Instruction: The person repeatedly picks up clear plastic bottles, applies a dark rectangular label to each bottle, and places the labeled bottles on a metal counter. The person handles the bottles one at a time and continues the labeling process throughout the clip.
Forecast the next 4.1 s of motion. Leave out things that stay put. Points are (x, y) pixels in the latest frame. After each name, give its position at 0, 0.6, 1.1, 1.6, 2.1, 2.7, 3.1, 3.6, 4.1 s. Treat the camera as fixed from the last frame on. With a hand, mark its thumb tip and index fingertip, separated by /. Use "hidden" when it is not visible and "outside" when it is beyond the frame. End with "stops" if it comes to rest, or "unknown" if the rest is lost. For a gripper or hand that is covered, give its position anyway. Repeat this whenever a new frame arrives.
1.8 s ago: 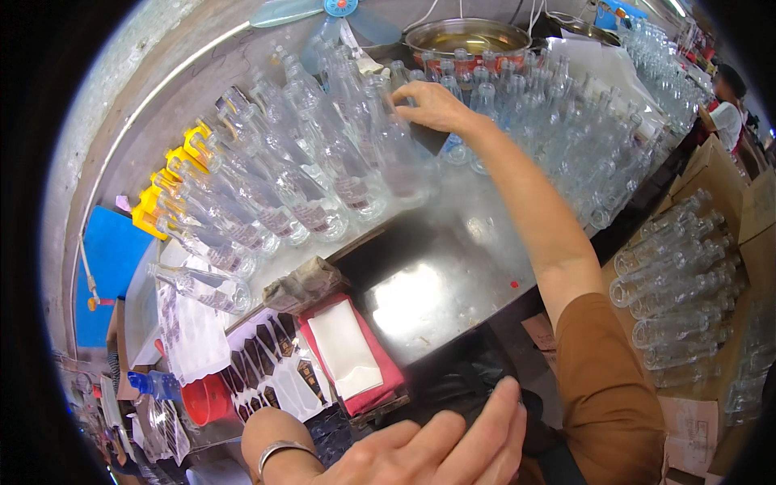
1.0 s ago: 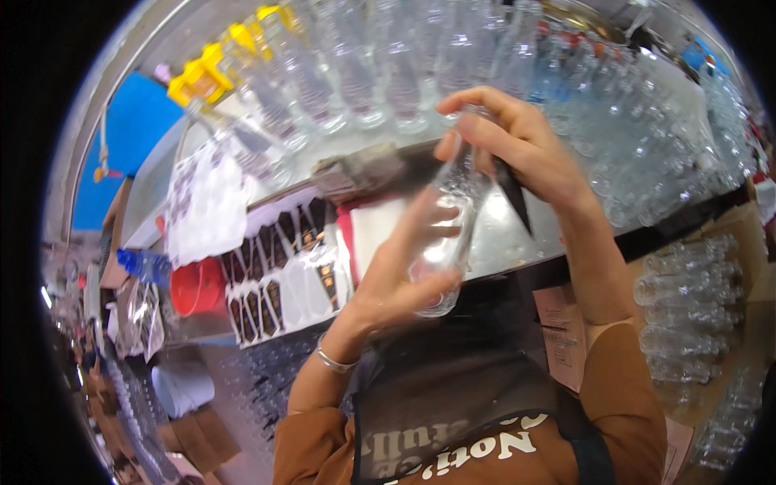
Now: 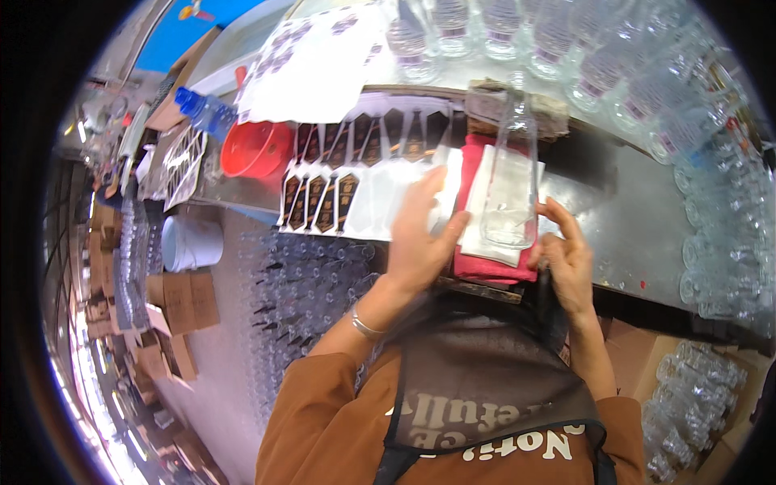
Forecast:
black flat scraper: (544, 291) (575, 283) (577, 282) (570, 268) (544, 207) (542, 204) (552, 282) (541, 270) (540, 269)
dark tie-shaped label: hidden (377, 225) (389, 179) (518, 191) (513, 192) (513, 192) (513, 190) stops
left hand: (460, 214)/(437, 170) (403, 258)/(400, 224) (378, 190)/(384, 187) (495, 223)/(508, 211) (506, 188)/(516, 134) (507, 188)/(513, 130) (500, 233)/(480, 157) (496, 205)/(485, 157) (496, 205)/(486, 158)
right hand: (542, 235)/(547, 201) (580, 228)/(575, 213) (585, 229)/(578, 217) (569, 214)/(562, 203) (527, 134)/(523, 139) (525, 134)/(521, 137) (537, 220)/(538, 188) (524, 206)/(524, 187) (524, 208)/(523, 190)

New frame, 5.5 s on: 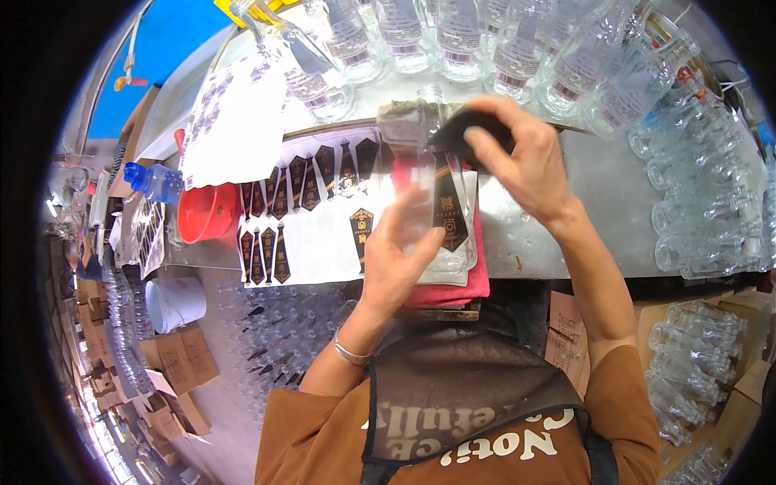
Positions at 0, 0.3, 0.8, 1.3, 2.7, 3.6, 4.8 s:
black flat scraper: (467, 133) (455, 106) (506, 173) (490, 209) hidden (493, 225) (457, 96)
dark tie-shaped label: (449, 212) (448, 210) (443, 208) (441, 208) (449, 187) (438, 208) (449, 209)
left hand: (439, 231)/(417, 186) (441, 231)/(417, 187) (431, 133)/(422, 151) (420, 139)/(433, 154) (453, 273)/(409, 196) (443, 275)/(393, 190) (452, 277)/(406, 200)
right hand: (474, 125)/(473, 100) (454, 112)/(441, 86) (519, 140)/(498, 142) (443, 137)/(454, 176) (445, 243)/(434, 239) (499, 230)/(481, 214) (453, 107)/(450, 88)

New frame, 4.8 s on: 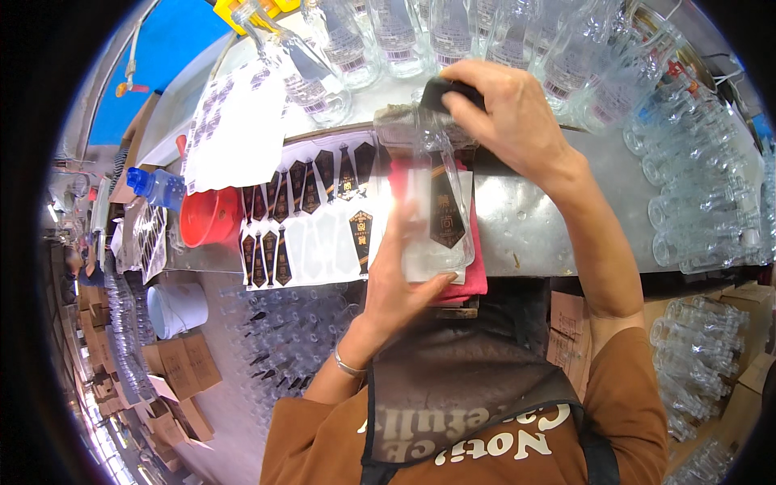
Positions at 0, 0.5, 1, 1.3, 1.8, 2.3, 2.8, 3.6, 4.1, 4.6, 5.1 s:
clear bottle: (439, 194) (431, 191) (429, 193) (429, 192) (442, 194) (452, 186) (452, 186) (445, 185) (437, 184) stops
black flat scraper: (449, 97) (449, 122) (482, 160) (496, 257) hidden hidden hidden hidden hidden hidden (488, 265)
dark tie-shaped label: (445, 209) (437, 205) (434, 205) (431, 202) (443, 200) (450, 198) (450, 198) (444, 196) hidden hidden hidden
transparent barcode label: hidden hidden hidden hidden hidden hidden (223, 160) (259, 202) (438, 198) (441, 197) (439, 191)
left hand: (449, 275)/(402, 199) (445, 271)/(397, 197) (443, 268)/(396, 198) (454, 264)/(399, 193) (449, 264)/(414, 206) (233, 126)/(208, 130) (254, 162)/(226, 145) (258, 201)/(264, 190) (440, 270)/(447, 217) (437, 217)/(429, 170) (427, 210)/(425, 167)
right hand: (445, 108)/(442, 90) (453, 136)/(448, 115) (476, 174)/(463, 153) (503, 237)/(485, 240) (478, 248)/(479, 223) (517, 240)/(517, 221) (514, 236)/(515, 215) (475, 271)/(483, 215) (462, 265)/(471, 212) (466, 234)/(464, 208) (447, 211)/(454, 175)

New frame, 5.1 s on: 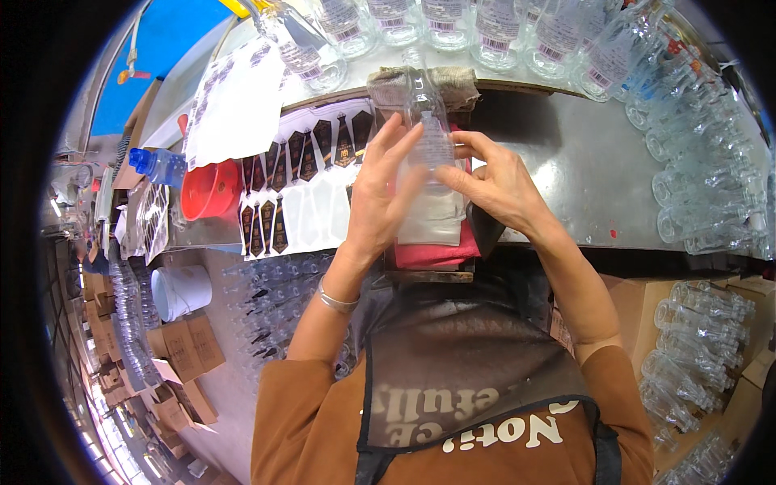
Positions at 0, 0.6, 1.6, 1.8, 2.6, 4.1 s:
black flat scraper: (485, 228) (489, 225) (494, 226) (528, 164) (393, 82) (430, 84)
transparent barcode label: (434, 152) (438, 158) (438, 159) (441, 161) (453, 158) (439, 163)
right hand: (442, 171)/(451, 138) (448, 166)/(453, 140) (460, 157)/(459, 138) (529, 126)/(514, 127) (414, 120)/(410, 110) (427, 120)/(431, 107)

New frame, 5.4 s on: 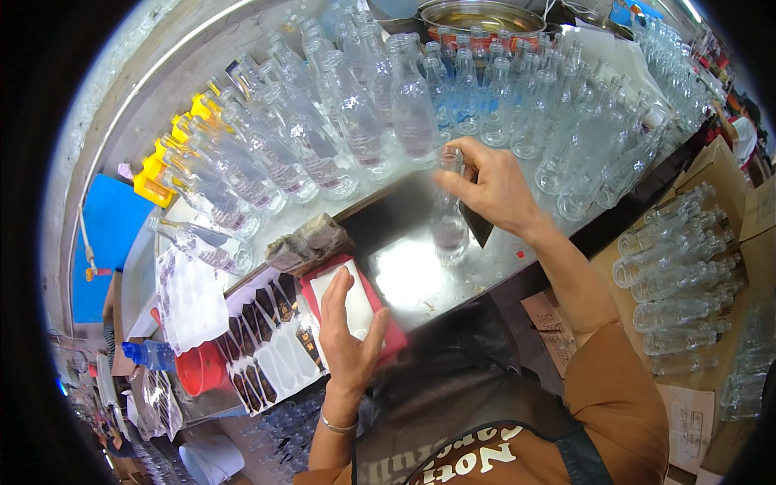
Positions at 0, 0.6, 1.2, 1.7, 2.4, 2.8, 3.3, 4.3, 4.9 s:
clear bottle: hidden hidden (464, 258) (336, 292) (341, 284) (348, 279) (348, 279) (341, 284) (338, 285)
black flat scraper: (478, 222) (451, 94) (512, 232) (406, 347) (406, 352) hidden hidden (396, 321) (391, 315)
transparent barcode label: (450, 230) (443, 206) stops
dark tie-shaped label: (267, 386) (267, 386) (267, 386) (267, 386) (267, 386) (265, 379) (281, 382) (341, 297) (343, 302)
left hand: (382, 312)/(345, 272) (385, 310)/(364, 272) (407, 324)/(383, 274) (336, 314)/(311, 289) (340, 314)/(327, 289) (284, 376)/(260, 378) (290, 397)/(286, 393) (346, 310)/(319, 275) (331, 295)/(308, 262)
right hand: (435, 177)/(446, 154) (427, 61)/(436, 46) (454, 160)/(444, 158) (362, 319)/(354, 284) (369, 322)/(357, 281) (407, 286)/(402, 263) (418, 281)/(412, 266) (346, 296)/(346, 265) (340, 289)/(345, 266)

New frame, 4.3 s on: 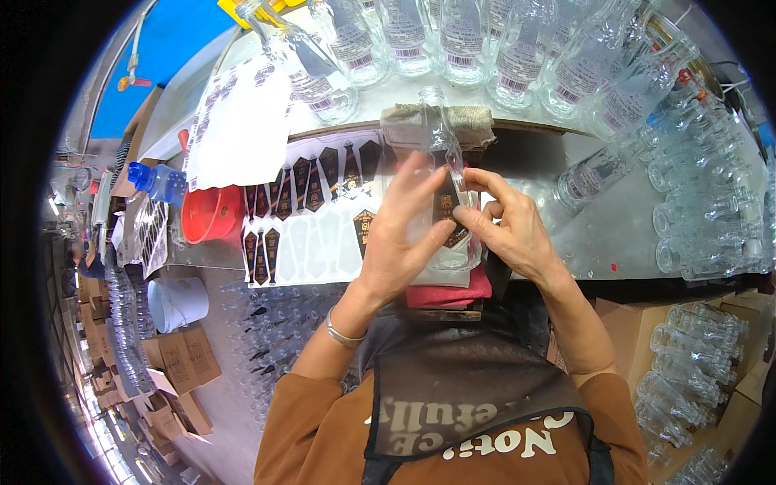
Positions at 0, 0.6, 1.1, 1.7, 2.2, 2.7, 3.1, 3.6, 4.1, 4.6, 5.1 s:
black flat scraper: (495, 267) (494, 258) (494, 261) (503, 282) (502, 280) (501, 280) (501, 219) (491, 214) (504, 214) (517, 204) (473, 120)
left hand: (447, 227)/(442, 171) (441, 201)/(436, 150) (442, 201)/(433, 150) (432, 224)/(415, 178) (439, 225)/(418, 177) (438, 224)/(418, 179) (441, 226)/(418, 180) (446, 228)/(421, 182) (441, 222)/(418, 181) (439, 156)/(419, 146) (444, 156)/(422, 143)
right hand: (458, 212)/(467, 176) (455, 200)/(465, 176) (457, 198)/(465, 173) (465, 223)/(467, 191) (467, 223)/(464, 192) (464, 226)/(465, 195) (464, 150)/(465, 154) (445, 146)/(458, 152) (473, 139)/(468, 149) (530, 168)/(510, 167) (475, 113)/(466, 92)

